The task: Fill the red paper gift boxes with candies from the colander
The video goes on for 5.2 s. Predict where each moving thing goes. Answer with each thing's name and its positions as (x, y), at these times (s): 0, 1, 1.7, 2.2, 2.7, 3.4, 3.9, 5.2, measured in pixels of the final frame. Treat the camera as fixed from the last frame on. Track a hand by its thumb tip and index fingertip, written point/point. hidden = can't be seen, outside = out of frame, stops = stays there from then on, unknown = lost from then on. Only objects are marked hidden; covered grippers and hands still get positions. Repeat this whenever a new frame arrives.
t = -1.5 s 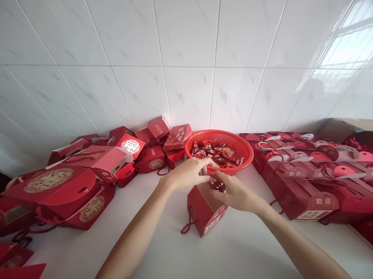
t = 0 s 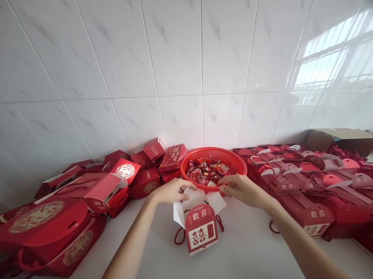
red paper gift box with cord handles: (200, 223) (213, 225) (213, 225) (213, 225) (213, 225) (213, 225) (213, 225) hidden
maroon and cream biscuit packet: hidden hidden (217, 153) (216, 152) (213, 155) (207, 155) (208, 162) (218, 190)
red snack packet: hidden hidden (221, 168) (225, 168) (222, 168) (222, 166) (219, 165) (235, 174)
left hand: (189, 198)/(197, 191) (203, 169)/(207, 170) (214, 181)/(218, 173) (208, 162)/(210, 157) (204, 158)/(204, 153) (203, 156)/(204, 156) (203, 156)/(204, 156) unknown
right hand: (220, 185)/(218, 190) (216, 170)/(214, 167) (222, 153)/(223, 152) (224, 153)/(225, 150) (220, 156)/(221, 152) (220, 154)/(221, 157) (217, 158)/(215, 159) (225, 185)/(220, 176)

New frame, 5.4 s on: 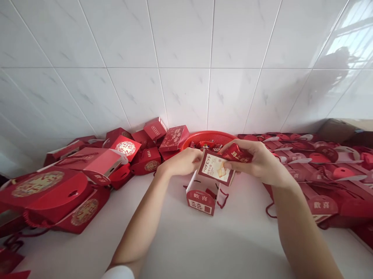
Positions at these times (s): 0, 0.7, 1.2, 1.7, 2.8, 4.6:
red paper gift box with cord handles: (204, 194) (203, 195) (203, 195) (203, 196) (203, 200) (203, 205)
maroon and cream biscuit packet: (216, 168) (187, 142) (205, 172) (204, 184) hidden hidden
red snack packet: (235, 153) (209, 176) hidden hidden hidden hidden
left hand: (207, 164)/(203, 167) (184, 134)/(181, 141) (204, 163)/(204, 160) (190, 189)/(193, 185) unknown
right hand: (224, 164)/(220, 156) (203, 156)/(207, 165) (210, 164)/(203, 151) (211, 180)/(207, 189) (212, 192)/(215, 197) (207, 195)/(217, 199)

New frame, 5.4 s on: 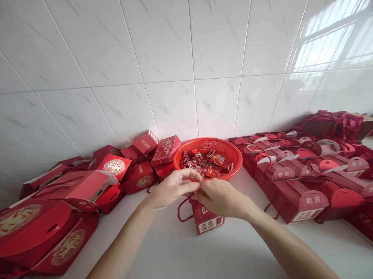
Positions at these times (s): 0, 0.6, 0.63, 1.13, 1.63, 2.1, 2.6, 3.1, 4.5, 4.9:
red paper gift box with cord handles: (207, 213) (211, 216) (214, 218) outside (331, 223) stops
left hand: (202, 184)/(202, 183) (211, 211)/(216, 186) (213, 215)/(218, 190) (208, 185)/(207, 182) (192, 159)/(190, 159) (203, 183)/(210, 175) (200, 173)/(208, 171) (204, 154)/(205, 152) (201, 182)/(204, 170) (201, 185)/(200, 179)
right hand: (198, 193)/(205, 203) (222, 200)/(211, 196) (227, 202)/(215, 200) outside (353, 203)/(364, 192) (210, 161)/(205, 160) (214, 174)/(206, 166) (215, 161)/(209, 157) (216, 161)/(213, 161) (214, 165)/(213, 163)

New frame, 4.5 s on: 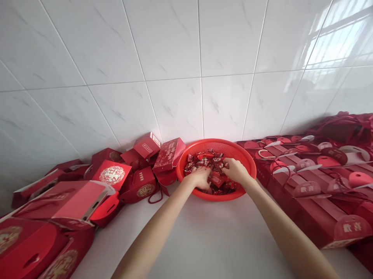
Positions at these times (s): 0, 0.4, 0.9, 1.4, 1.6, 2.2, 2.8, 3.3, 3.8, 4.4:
left hand: (208, 193)/(211, 178) (209, 195)/(207, 188) (208, 189)/(212, 187) (216, 160)/(212, 156) (217, 161)/(211, 158) (214, 158)/(214, 159) (211, 157)/(212, 163) (198, 189)/(205, 180) (211, 168)/(210, 166) (197, 174)/(201, 168)
right hand: (225, 169)/(221, 168) (223, 172)/(221, 170) (226, 166)/(226, 165) (222, 163)/(224, 164) (220, 165)/(220, 162) (213, 167)/(211, 165) (215, 161)/(216, 169) (217, 162)/(222, 170) (217, 162)/(221, 170) (217, 163)/(217, 165)

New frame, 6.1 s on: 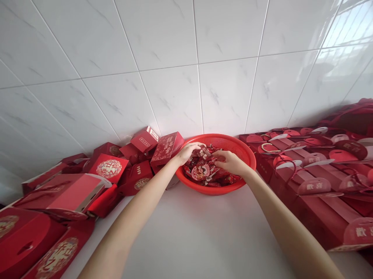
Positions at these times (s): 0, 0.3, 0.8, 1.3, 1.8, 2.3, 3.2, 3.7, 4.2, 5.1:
red candy packet with cartoon print: (200, 172) (200, 172) (200, 172) (211, 156) (214, 153) (211, 162) hidden hidden hidden hidden
left hand: (200, 148)/(206, 148) (193, 147)/(197, 144) (202, 164)/(204, 152) (205, 160)/(206, 160) (209, 158)/(211, 159) (212, 160)/(213, 158) (224, 174)/(231, 162) (210, 166)/(219, 156) (218, 172)/(219, 165) unknown
right hand: (216, 162)/(209, 157) (217, 162)/(212, 160) (225, 151)/(223, 147) (225, 152)/(223, 148) (220, 152)/(221, 148) (231, 144)/(234, 140) (236, 141)/(238, 140) (235, 142)/(237, 140) (233, 144)/(236, 141) (229, 147)/(233, 145)

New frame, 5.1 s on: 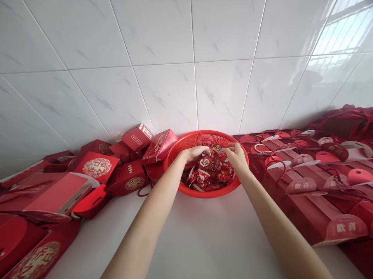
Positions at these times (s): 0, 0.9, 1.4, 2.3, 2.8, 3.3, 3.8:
right hand: (223, 147)/(227, 145) (221, 153)/(221, 155) (217, 156)/(219, 156) (216, 159)/(218, 158) (217, 160)/(219, 158) stops

